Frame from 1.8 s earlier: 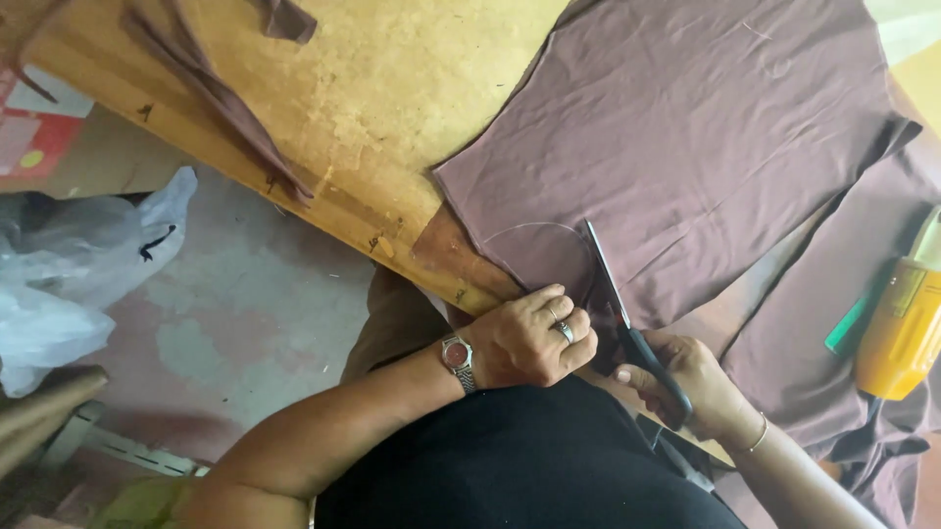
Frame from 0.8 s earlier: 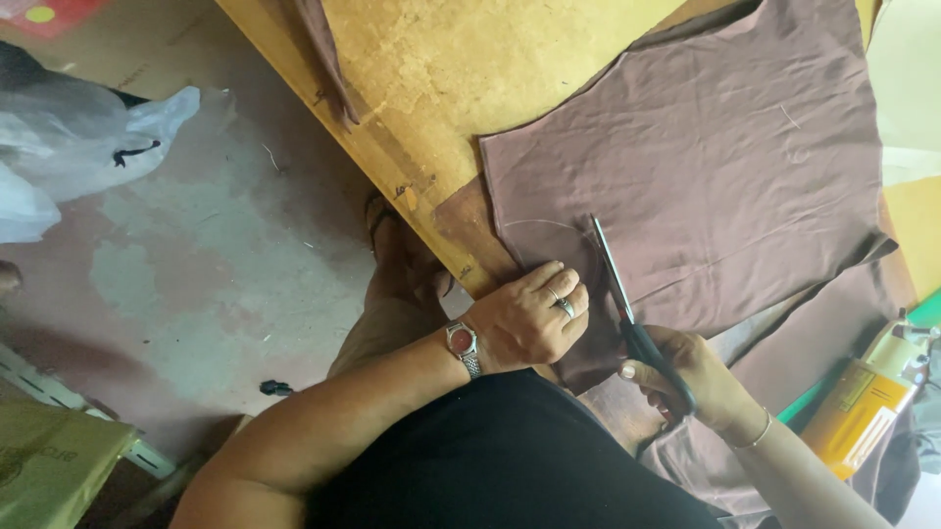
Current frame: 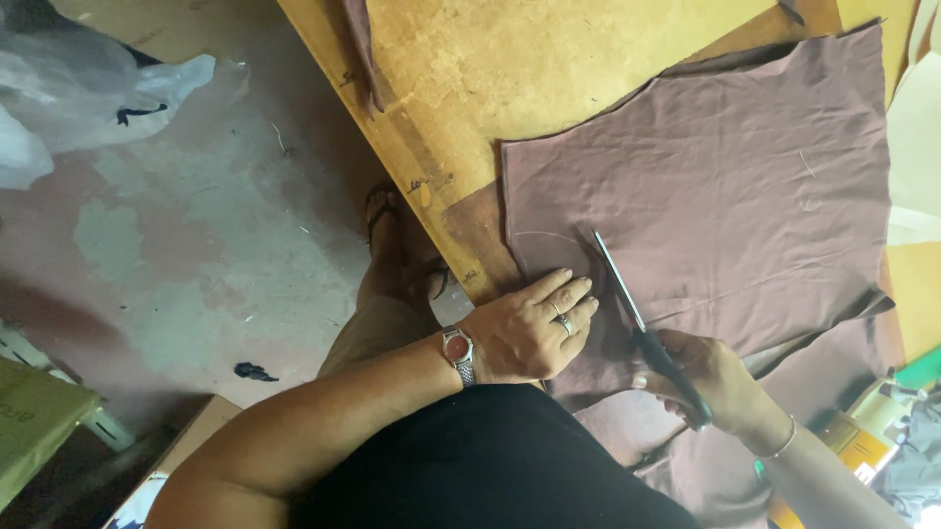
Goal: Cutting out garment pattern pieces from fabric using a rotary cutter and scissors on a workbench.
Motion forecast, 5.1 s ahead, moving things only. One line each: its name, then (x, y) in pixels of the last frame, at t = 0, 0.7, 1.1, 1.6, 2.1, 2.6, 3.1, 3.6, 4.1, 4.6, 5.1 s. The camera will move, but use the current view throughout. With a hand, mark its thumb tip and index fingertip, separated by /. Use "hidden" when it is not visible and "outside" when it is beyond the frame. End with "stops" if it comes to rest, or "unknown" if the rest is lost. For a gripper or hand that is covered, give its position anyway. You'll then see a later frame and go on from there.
scissors with black and red handles: (644, 332) (651, 330) (661, 319) (661, 306) (665, 298) (662, 284) (655, 269) (654, 267) (644, 263) (642, 252) (641, 229)
mauve fabric bodice panel: (706, 213) (704, 219) (703, 216) (704, 216) (702, 216) (699, 216) (692, 212) (694, 212) (692, 210) (685, 204) (696, 225)
rounded mauve neckline cutout: hidden hidden hidden hidden hidden hidden (552, 259) (551, 260) (551, 261) (550, 262) (551, 288)
left hand: (572, 311)/(587, 316) (571, 322)/(585, 318) (573, 323)/(583, 320) (576, 320)/(582, 321) (574, 318)/(581, 322) (573, 325)/(579, 320) (573, 324)/(577, 321) (573, 326)/(576, 323) (571, 329)/(575, 324) (570, 331)/(573, 327) (559, 291)/(548, 276)
right hand: (629, 381)/(634, 362) (643, 381)/(649, 349) (660, 369)/(663, 337) (672, 356)/(653, 322) (676, 351)/(667, 325) (681, 339)/(670, 304) (677, 324)/(664, 295) (680, 323)/(662, 291) (671, 317)/(657, 286) (674, 304)/(663, 268) (677, 278)/(659, 236)

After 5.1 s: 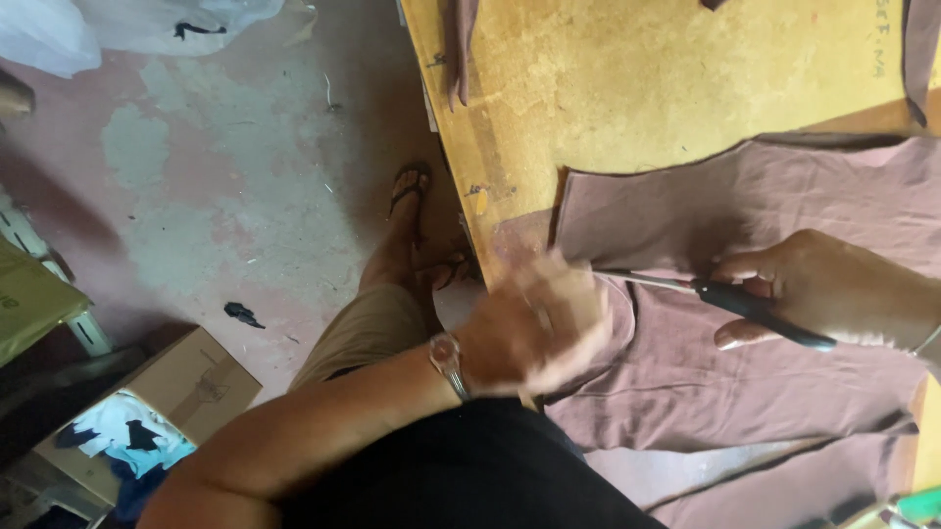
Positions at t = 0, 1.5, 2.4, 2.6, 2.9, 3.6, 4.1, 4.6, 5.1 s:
scissors with black and red handles: (695, 288) (691, 284) (925, 398) outside (887, 494) hidden hidden outside outside
mauve fabric bodice panel: (757, 301) (759, 308) (766, 304) (766, 304) (766, 304) (766, 314) (805, 293) outside (776, 245)
rounded mauve neckline cutout: (610, 331) (610, 331) (600, 337) (609, 346) (518, 233) outside stops
left hand: (606, 335)/(603, 318) (584, 320)/(561, 198) (578, 301)/(568, 260) (590, 322)/(575, 315) (547, 222)/(536, 203) (625, 223)/(632, 185) (743, 103)/(772, 82) outside (540, 157)/(543, 177)

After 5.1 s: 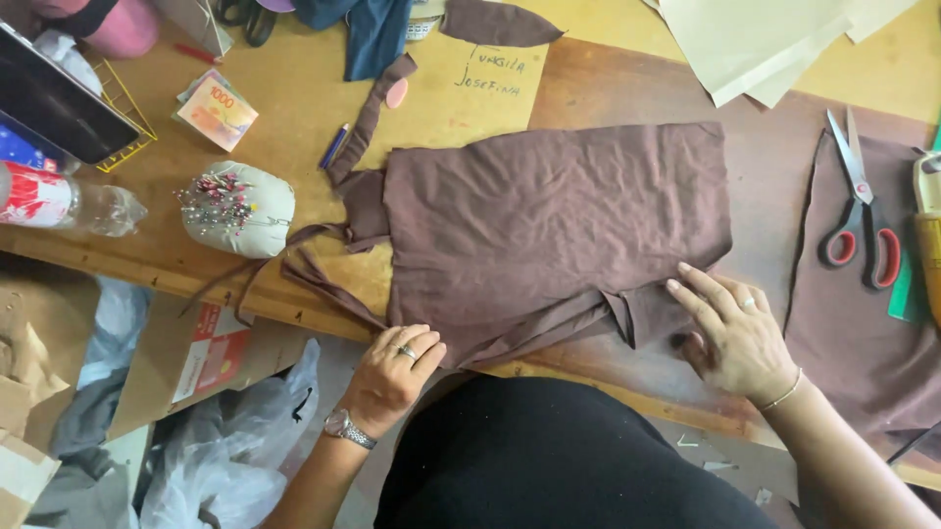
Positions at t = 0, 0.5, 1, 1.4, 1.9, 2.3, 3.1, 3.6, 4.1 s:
mauve fabric bodice panel: (556, 235) (571, 253) (575, 260) (554, 243) (553, 218) (553, 218) (560, 244) (582, 186) (571, 179)
pink tailor's chalk: (396, 93) (396, 93) (396, 93) (454, 151) (563, 259) hidden hidden hidden hidden
left hand: (432, 343)/(441, 347) (432, 348)/(443, 348) (431, 300)/(415, 275) (395, 83)/(396, 86) (547, 231)/(536, 234) (542, 305)/(520, 224) (450, 347)/(460, 343) (467, 187)/(453, 149) (517, 243)/(515, 193)
right hand: (690, 338)/(672, 282) (708, 374)/(698, 357) (734, 375)/(714, 353) (659, 369)/(642, 364) (608, 294)/(575, 290) (554, 285)/(547, 287) (681, 394)/(689, 363) (760, 213)/(757, 185) (556, 224)/(545, 224)

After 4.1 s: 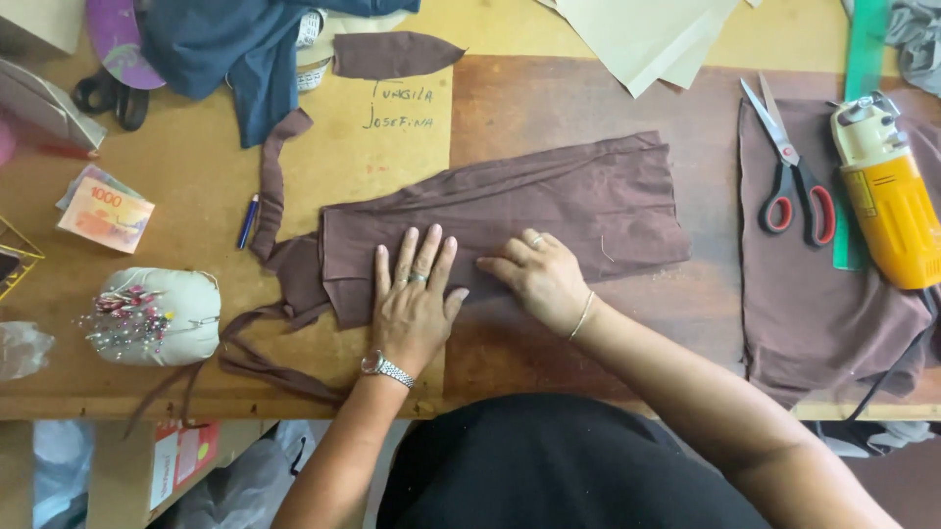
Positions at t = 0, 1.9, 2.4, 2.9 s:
mauve fabric bodice panel: (503, 220) hidden outside outside
bunch of mauve fabric scraps: (250, 331) (377, 146) (340, 175) (495, 308)
left hand: (467, 287)/(452, 238) (502, 111)/(489, 37) (436, 184)/(428, 162) (580, 339)/(583, 333)

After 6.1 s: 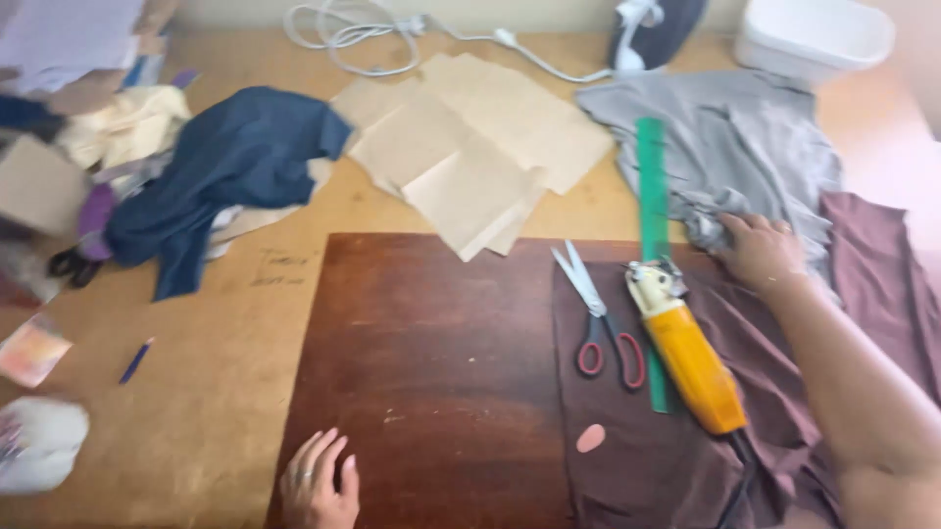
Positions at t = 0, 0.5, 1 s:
gray fabric piece: (728, 154) (692, 195) (540, 366)
left hand: (347, 455)/(342, 437) (342, 452)/(342, 440) outside/(328, 432)

